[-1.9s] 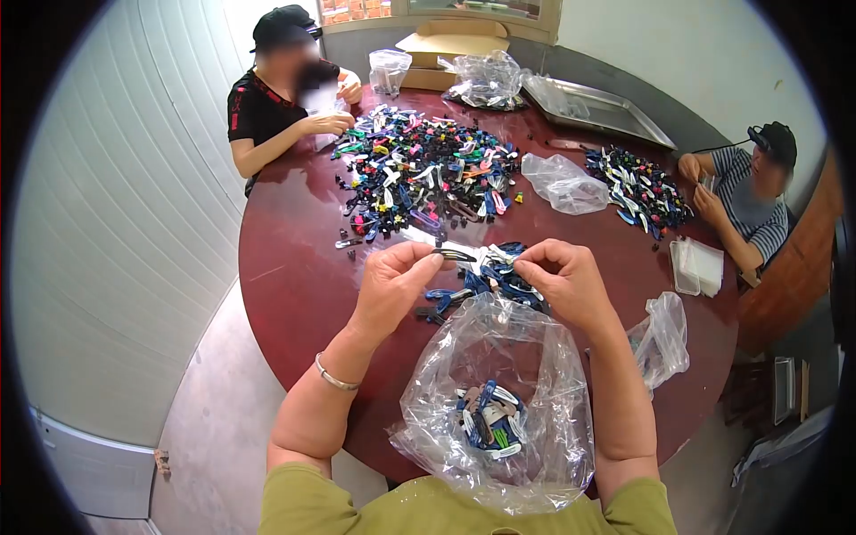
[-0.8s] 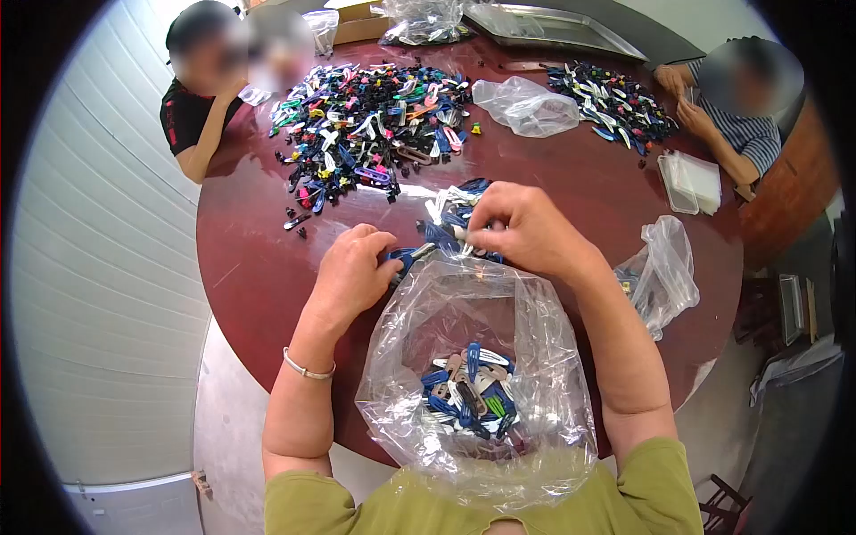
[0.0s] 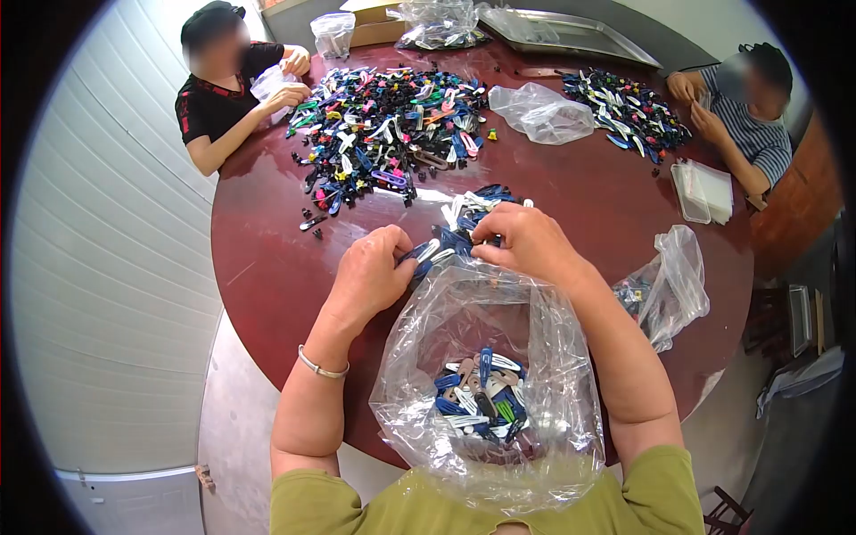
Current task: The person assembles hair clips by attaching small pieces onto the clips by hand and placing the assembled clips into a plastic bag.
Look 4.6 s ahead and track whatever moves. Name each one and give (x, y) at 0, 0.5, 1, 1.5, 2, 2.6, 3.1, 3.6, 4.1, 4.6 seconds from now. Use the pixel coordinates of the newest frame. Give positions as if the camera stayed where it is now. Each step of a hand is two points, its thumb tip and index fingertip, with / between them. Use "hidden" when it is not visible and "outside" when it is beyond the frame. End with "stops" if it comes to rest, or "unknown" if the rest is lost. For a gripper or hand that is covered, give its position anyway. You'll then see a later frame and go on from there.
blue snap clip: (413, 253) (429, 233) hidden hidden hidden hidden hidden hidden hidden hidden
blue snap clip: (457, 243) (459, 240) (484, 201) hidden hidden hidden hidden hidden hidden hidden
blue snap clip: hidden hidden hidden hidden (449, 241) (506, 322) hidden hidden hidden hidden
black snap clip: hidden hidden hidden (413, 280) (414, 280) (413, 255) (412, 230) hidden hidden hidden
left hand: (410, 262)/(402, 250) (418, 247)/(418, 235) (417, 313)/(422, 296) (419, 286)/(422, 274) (417, 286)/(421, 281) (416, 276)/(414, 271) (400, 241)/(401, 237) (435, 365)/(452, 339) (435, 270)/(438, 237) (443, 272)/(447, 255)
right hand: (477, 252)/(482, 240) (481, 243)/(488, 241) (503, 211)/(507, 214) (481, 248)/(484, 243) (464, 267)/(460, 252) (528, 270)/(527, 264) (493, 269)/(499, 257) (481, 271)/(501, 256) (518, 242)/(517, 238) (518, 216)/(510, 208)

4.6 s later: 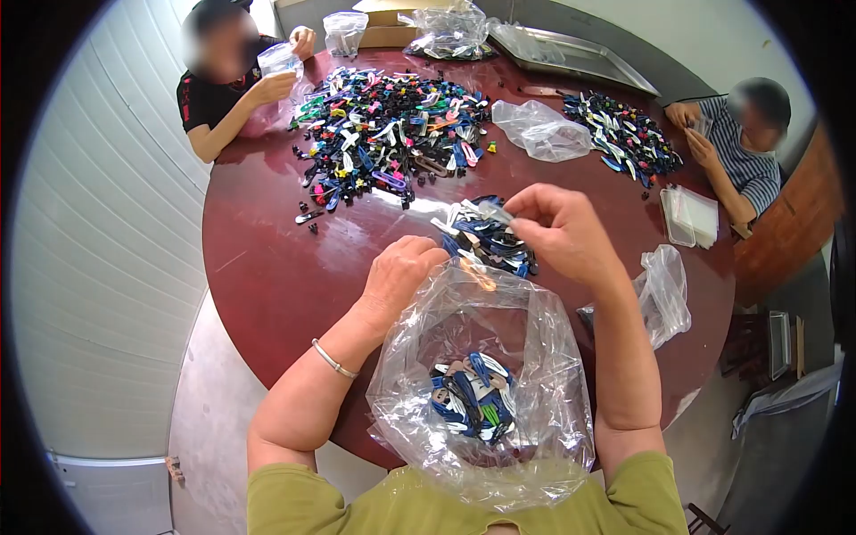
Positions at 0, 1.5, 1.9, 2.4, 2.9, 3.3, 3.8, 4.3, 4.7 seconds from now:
large clear plastic bag: (481, 385) (480, 385) (484, 409) (482, 405) (485, 411) (481, 391) stops
orange hair clip: (477, 276) (477, 276) (477, 276) (477, 276) (477, 276) (477, 276) (477, 276) (482, 250) (516, 403)
white snap clip: hidden (480, 242) (494, 219) (547, 300) hidden hidden hidden hidden hidden
left hand: (437, 275)/(442, 258) (432, 260)/(440, 257) (445, 350)/(458, 331) (437, 310)/(444, 304) (430, 321)/(442, 313) (411, 237)/(418, 250) (409, 274)/(401, 261) (413, 284)/(407, 273) (407, 272)/(404, 270)
right hand: (517, 225)/(510, 217) (493, 250)/(495, 249) (507, 225)/(505, 223) (558, 314)/(556, 289) (509, 262)/(505, 254) (488, 280)/(497, 273) (482, 286)/(499, 281) (495, 265)/(502, 253) (560, 355)/(562, 338)

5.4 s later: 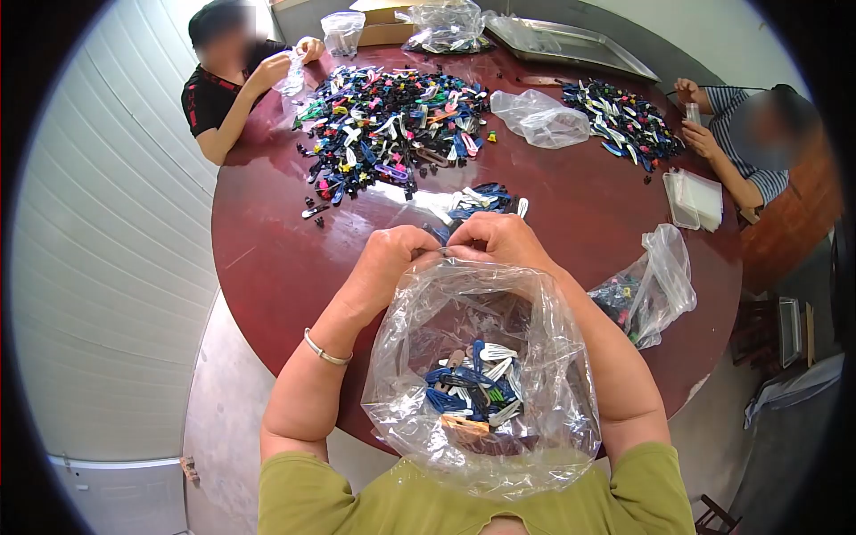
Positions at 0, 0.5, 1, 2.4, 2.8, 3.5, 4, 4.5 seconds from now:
gray snap clip: (447, 251) (532, 265) hidden hidden hidden hidden hidden hidden
left hand: (437, 259)/(436, 250) (425, 266)/(418, 255) (419, 270)/(419, 263) (474, 257)/(472, 243) (508, 256)/(507, 244) (435, 257)/(440, 239) (420, 254)/(424, 233) (417, 245)/(421, 233)
right hand: (454, 253)/(455, 244) (556, 253)/(559, 244) (481, 284)/(483, 274) (446, 252)/(445, 249) (482, 216)/(481, 206) (476, 251)/(467, 238) (467, 261)/(468, 252) (516, 278)/(512, 264)

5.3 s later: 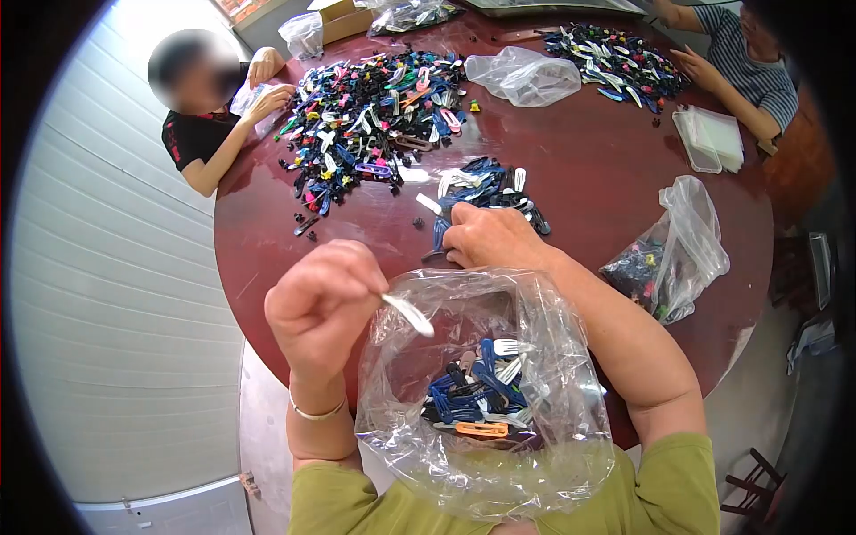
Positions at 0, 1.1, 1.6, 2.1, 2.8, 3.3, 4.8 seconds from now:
white snap clip: hidden hidden hidden hidden (511, 204) (496, 194) (485, 187)
left hand: (388, 295)/(373, 284) (398, 283)/(393, 279) (409, 261)/(403, 259) (439, 266)/(436, 253) (422, 251)/(414, 239) (424, 259)/(415, 247) (425, 264)/(416, 250)
right hand: (456, 255)/(457, 246) (533, 249)/(528, 227) (521, 234)/(525, 225) (473, 233)/(472, 221) (531, 206)/(539, 189) (513, 191)/(509, 185) (508, 177)/(508, 175)

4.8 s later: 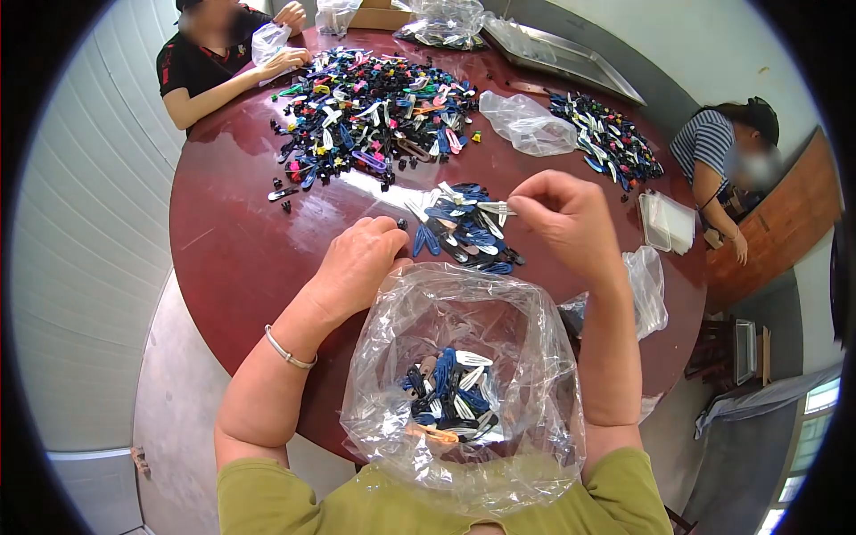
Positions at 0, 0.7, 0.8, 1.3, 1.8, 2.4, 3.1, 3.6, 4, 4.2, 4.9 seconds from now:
white snap clip: hidden hidden hidden (488, 222) (529, 265) (432, 398) (432, 398) hidden hidden hidden hidden
white snap clip: hidden hidden hidden hidden hidden (482, 235) (537, 303) hidden hidden hidden hidden
left hand: (404, 263)/(398, 248) (404, 269)/(398, 252) (404, 269)/(397, 252) (411, 263)/(406, 247) (410, 265)/(407, 248) (413, 267)/(407, 249) (409, 256)/(407, 242) (409, 241)/(410, 203) (420, 261)/(420, 214) (412, 264)/(422, 218) (411, 266)/(425, 238)
right hand: (517, 205)/(515, 203) (503, 230)/(507, 227) (503, 231)/(507, 228) (504, 230)/(506, 225) (539, 272)/(538, 255) (500, 241)/(500, 233) (545, 282)/(540, 265) (532, 244)/(527, 233) (528, 264)/(524, 245) (530, 252)/(523, 236) (591, 348)/(577, 325)

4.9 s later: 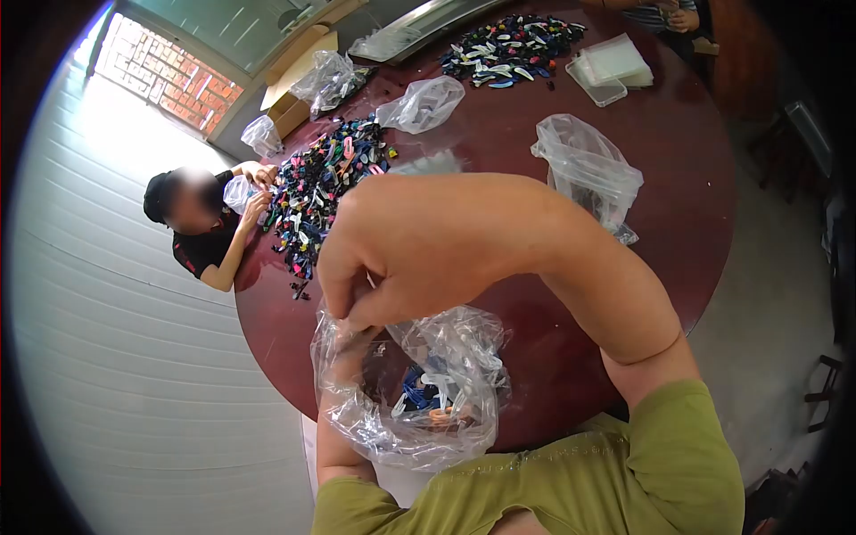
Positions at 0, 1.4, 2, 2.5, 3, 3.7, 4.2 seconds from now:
large clear plastic bag: (411, 385) (411, 385) (411, 385) (411, 385) (411, 385) (409, 368) (405, 366)
left hand: (394, 285)/(390, 259) (401, 288)/(398, 269) (406, 272)/(403, 268) (393, 272)/(393, 269) (384, 272)/(385, 267) (377, 270)/(377, 266) (364, 269)/(365, 265)
right hand: (361, 299)/(355, 287) (338, 298)/(334, 280) (440, 243)/(433, 237) (376, 203)/(368, 193) (449, 231)/(446, 222) (343, 229)/(348, 222) (429, 237)/(433, 221)

